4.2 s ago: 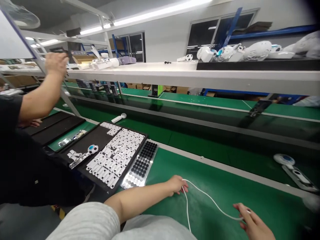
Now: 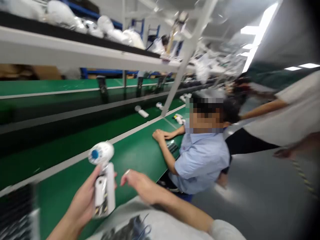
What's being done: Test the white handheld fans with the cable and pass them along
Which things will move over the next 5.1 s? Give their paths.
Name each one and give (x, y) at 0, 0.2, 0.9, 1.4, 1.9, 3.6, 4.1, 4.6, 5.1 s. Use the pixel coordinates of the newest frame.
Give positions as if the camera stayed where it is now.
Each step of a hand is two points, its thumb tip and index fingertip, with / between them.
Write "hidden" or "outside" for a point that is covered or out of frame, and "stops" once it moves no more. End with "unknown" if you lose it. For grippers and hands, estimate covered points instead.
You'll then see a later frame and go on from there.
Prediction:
white charging cable: (126, 174) (122, 178) (121, 196) (121, 197) (121, 201) hidden (134, 189) (127, 197) (96, 215)
white handheld fan with blue center: (103, 179) (80, 194) hidden hidden hidden (120, 146) (131, 144) stops
white handheld fan with blue center: hidden hidden hidden hidden hidden outside (39, 223) (56, 204) (74, 215)
left hand: (106, 167)/(115, 170) (105, 167)/(115, 172) (114, 178)/(117, 182) (115, 180)/(116, 186) (117, 182)/(117, 188) (128, 153)/(121, 150) (71, 210)/(53, 202) (52, 195)/(68, 193) (71, 192)/(81, 195)
right hand: (129, 174)/(122, 187) (125, 177)/(122, 188) (123, 198)/(138, 202) (122, 196)/(126, 209) (121, 198)/(127, 211) unknown

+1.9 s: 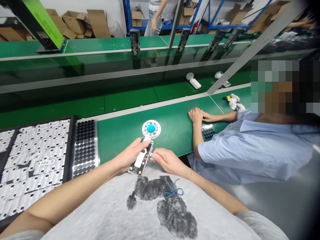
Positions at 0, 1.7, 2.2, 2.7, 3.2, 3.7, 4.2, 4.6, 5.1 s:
white charging cable: (151, 155) hidden (160, 151) (155, 154) (133, 155) (132, 165) (131, 176) (140, 166) (141, 146)
white handheld fan with blue center: (145, 148) (159, 112) (180, 110) stops
white handheld fan with blue center: hidden (63, 146) (101, 143) (109, 137) (119, 148) (128, 156) (121, 147) (119, 144) (125, 146)
left hand: (152, 141)/(149, 145) (160, 121)/(153, 117) (116, 144)/(107, 135) (107, 130)/(115, 133) (118, 133)/(124, 138) (131, 143)/(136, 150) (117, 138)/(127, 139) (116, 138)/(126, 139) (123, 137)/(129, 138)

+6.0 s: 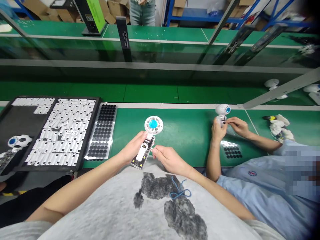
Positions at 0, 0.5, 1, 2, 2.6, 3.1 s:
white handheld fan with blue center: (147, 142) (148, 144) (149, 142) (143, 148) (100, 179) (77, 205)
left hand: (148, 132)/(151, 138) (149, 134)/(150, 141) (146, 128)/(153, 139) (142, 138)/(145, 143) (89, 168)/(104, 169) (60, 205)/(77, 199)
right hand: (152, 149)/(155, 160) (153, 151)/(156, 160) (155, 149)/(157, 158) (149, 153)/(152, 163) (107, 181)/(122, 182) (80, 210)/(101, 204)

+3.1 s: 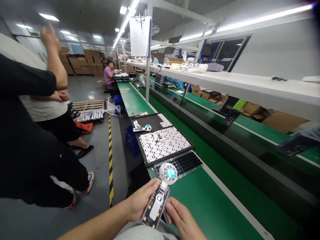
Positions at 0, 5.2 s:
left hand: (159, 182)/(160, 191) (151, 136)/(150, 133)
right hand: (167, 203)/(169, 221) (274, 239)/(264, 234)

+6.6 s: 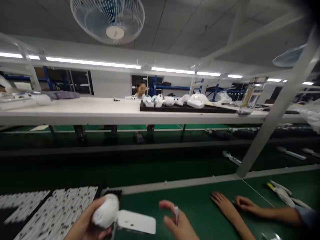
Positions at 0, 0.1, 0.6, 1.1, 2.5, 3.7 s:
white charging cable: (177, 215) (184, 234) outside (207, 225) (193, 233) outside
white handheld fan with black dot: (140, 233) (147, 233) outside (179, 207) (182, 217) outside
right hand: (171, 218)/(164, 204) (170, 232)/(160, 212) outside (207, 226)/(198, 232) (196, 228)/outside outside

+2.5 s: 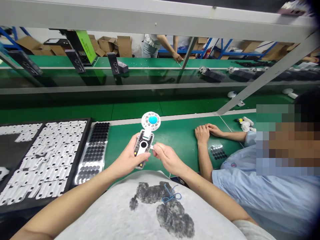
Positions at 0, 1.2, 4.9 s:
white charging cable: (153, 148) (154, 163) hidden
white handheld fan with black dot: (146, 139) (146, 156) hidden
left hand: (151, 153)/(145, 136) (155, 168)/(146, 153) unknown
right hand: (155, 146)/(156, 156) (156, 161)/(159, 172) unknown

